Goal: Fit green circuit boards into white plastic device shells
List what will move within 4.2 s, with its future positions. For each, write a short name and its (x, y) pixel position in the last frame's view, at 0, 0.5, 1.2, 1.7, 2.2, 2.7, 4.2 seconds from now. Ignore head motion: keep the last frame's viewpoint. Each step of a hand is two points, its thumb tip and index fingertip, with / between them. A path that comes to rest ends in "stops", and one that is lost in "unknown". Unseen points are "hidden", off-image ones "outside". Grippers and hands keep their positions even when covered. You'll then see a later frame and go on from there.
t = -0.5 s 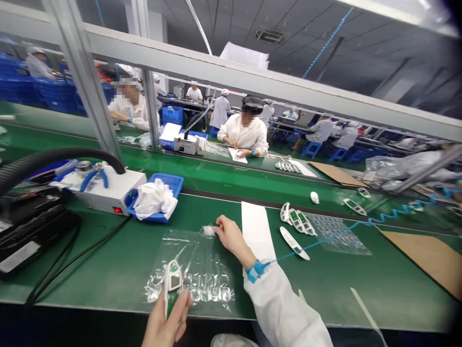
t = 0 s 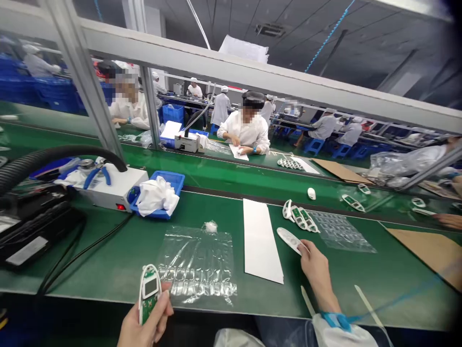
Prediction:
white device shell with green circuit board: (149, 293) (167, 327) (143, 321) (151, 322) (129, 339) outside outside
white front cover with display window: (292, 241) (189, 324) (168, 309) (176, 310) (159, 318) outside outside
left hand: (169, 291)/(169, 284) (188, 332)/(180, 343) (167, 317)/(160, 328) (175, 320)/(168, 329) (153, 328)/(154, 337) outside outside
right hand: (300, 245)/(298, 243) (184, 288)/(180, 289) (188, 273)/(189, 284) (179, 279)/(183, 288) (154, 300)/(168, 290) outside outside

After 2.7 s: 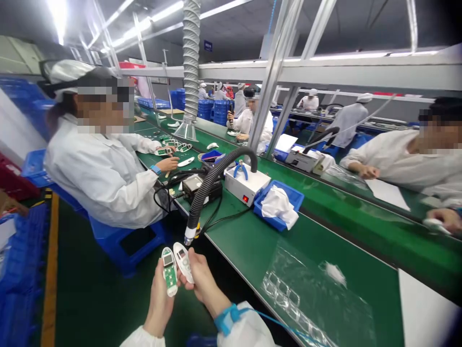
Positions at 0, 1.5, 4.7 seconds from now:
white device shell with green circuit board: (170, 271) (207, 299) outside
white front cover with display window: (183, 263) (247, 317) outside
left hand: (166, 258)/(175, 261) (204, 278)/(217, 282) outside
right hand: (189, 243)/(181, 261) (248, 297)/(230, 305) outside

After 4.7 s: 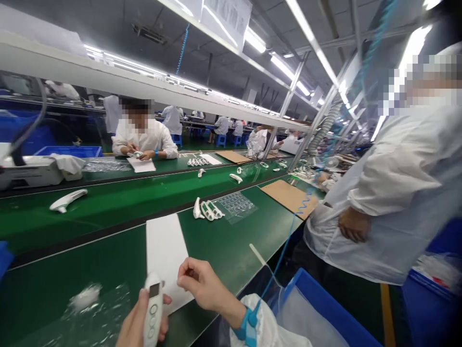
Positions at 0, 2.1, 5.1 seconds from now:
right hand: (180, 282)/(182, 283) (182, 276)/(178, 276) (198, 197)/(200, 195)

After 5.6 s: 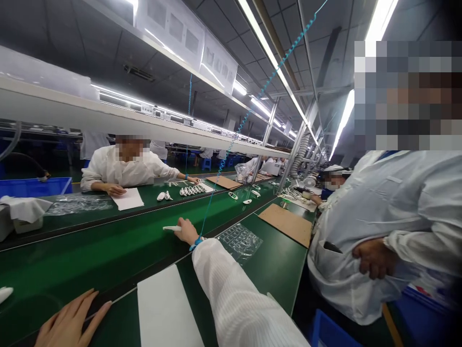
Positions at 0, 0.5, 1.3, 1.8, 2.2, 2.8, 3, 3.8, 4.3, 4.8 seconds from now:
bunch of white shells with circuit boards: (197, 256) (193, 258) (194, 253) (196, 258) (196, 256) (194, 267) (199, 278) (208, 279) (216, 283) (221, 285)
white device shell with green circuit board: (173, 228) (203, 264) (199, 258) hidden hidden hidden hidden hidden hidden hidden
right hand: (175, 231)/(179, 226) (200, 249)/(198, 243) (196, 263)/(200, 259) (192, 265)/(197, 251) (186, 275)/(197, 250) (187, 298)/(194, 262) (197, 318)/(200, 276) (215, 306)/(204, 287) (228, 309)/(219, 279) (235, 317)/(228, 295)

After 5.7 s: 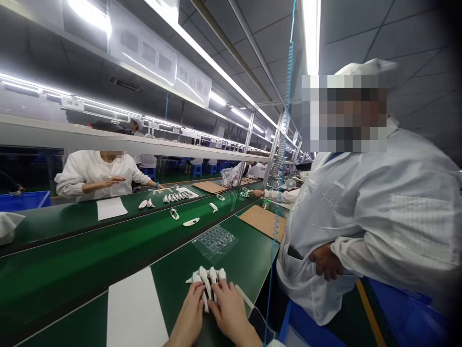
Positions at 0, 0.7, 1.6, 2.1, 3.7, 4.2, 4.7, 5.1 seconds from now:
bunch of white shells with circuit boards: (207, 283) (211, 285) (213, 292) (222, 290) outside outside outside hidden
left hand: (200, 300)/(208, 287) (200, 301)/(209, 288) (190, 297)/(191, 285) (207, 308)/(218, 277) unknown
right hand: (213, 303)/(209, 291) (220, 304)/(208, 289) (217, 324)/(215, 297) (229, 311)/(223, 287) outside outside outside (277, 308)/(274, 300)

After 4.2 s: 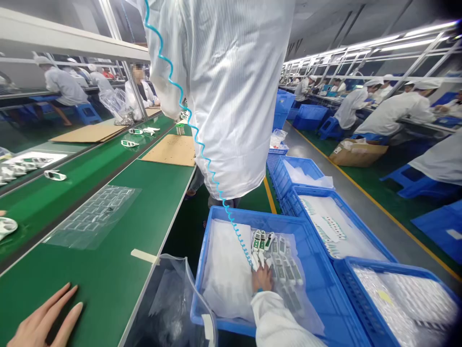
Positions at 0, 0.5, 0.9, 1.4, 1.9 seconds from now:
right hand: (256, 269)/(258, 269) (256, 261)/(255, 258) (149, 258)/(152, 247) (58, 326)/(52, 318) (55, 326)/(53, 318)

